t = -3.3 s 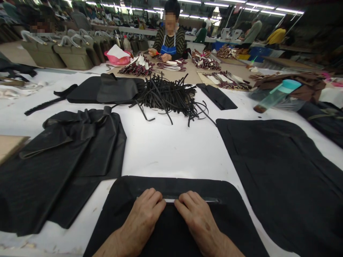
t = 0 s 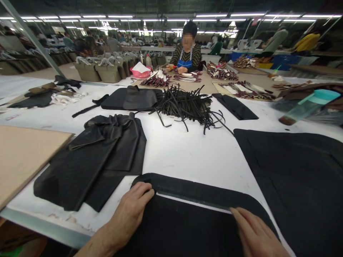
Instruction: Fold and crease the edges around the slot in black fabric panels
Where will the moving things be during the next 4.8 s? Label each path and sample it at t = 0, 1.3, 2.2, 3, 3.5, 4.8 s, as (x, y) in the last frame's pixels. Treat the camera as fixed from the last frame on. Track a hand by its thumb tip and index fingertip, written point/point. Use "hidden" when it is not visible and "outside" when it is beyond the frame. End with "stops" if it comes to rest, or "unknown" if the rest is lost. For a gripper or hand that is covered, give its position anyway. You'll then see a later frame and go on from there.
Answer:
black fabric panel with slot: (188, 232) (190, 224) (187, 222) (186, 222) (191, 223) (194, 220)
left hand: (143, 198)/(156, 194) (162, 192)/(165, 194) (161, 187)/(163, 190) (158, 185)/(163, 184) (167, 193)/(188, 193) (176, 201)/(190, 194)
right hand: (244, 230)/(230, 210) (178, 194)/(174, 197) (208, 197)/(205, 202) (209, 191)/(207, 197) (210, 190)/(207, 195) (217, 200)/(212, 195)

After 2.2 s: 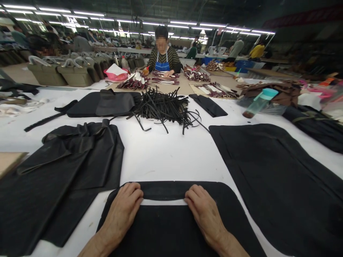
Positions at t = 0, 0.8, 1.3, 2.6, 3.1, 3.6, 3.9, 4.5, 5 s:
black fabric panel with slot: (169, 228) (169, 228) (173, 228) (177, 224) (180, 222) (182, 219) (184, 221) (186, 221) (181, 223)
left hand: (142, 196)/(144, 200) (139, 195)/(144, 193) (149, 202)/(170, 196) (159, 208)/(173, 197) (165, 212)/(174, 198) (177, 206)/(195, 195) (180, 201)/(201, 193) (179, 200)/(204, 192) (183, 202)/(202, 194)
right hand: (188, 196)/(187, 203) (190, 191)/(188, 197) (190, 189)/(188, 195) (197, 197)/(192, 193) (205, 192)/(205, 198) (207, 192)/(205, 195) (211, 189)/(210, 188) (212, 191)/(214, 193) (207, 194)/(212, 197)

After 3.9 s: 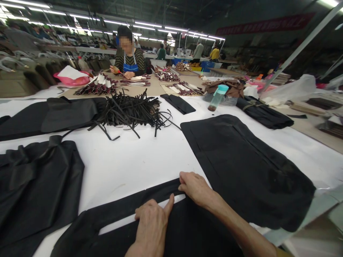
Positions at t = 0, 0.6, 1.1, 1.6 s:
black fabric panel with slot: (158, 230) (160, 230) (155, 234) (150, 243)
left hand: (152, 210)/(174, 193) (150, 210)/(176, 192) (157, 209)/(175, 194) (142, 229)/(142, 211)
right hand: (182, 187)/(183, 186) (184, 188)/(186, 189) (180, 193)/(184, 194) (177, 189)/(185, 197)

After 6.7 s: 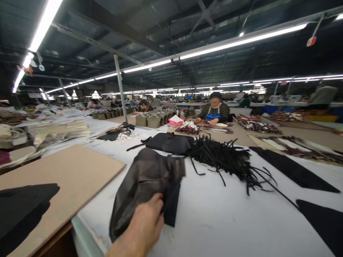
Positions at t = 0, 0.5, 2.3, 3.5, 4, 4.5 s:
black fabric panel with glue streak: (145, 189) outside outside outside stops
left hand: (159, 212)/(165, 212) outside/(198, 255) (178, 209)/(174, 214) unknown

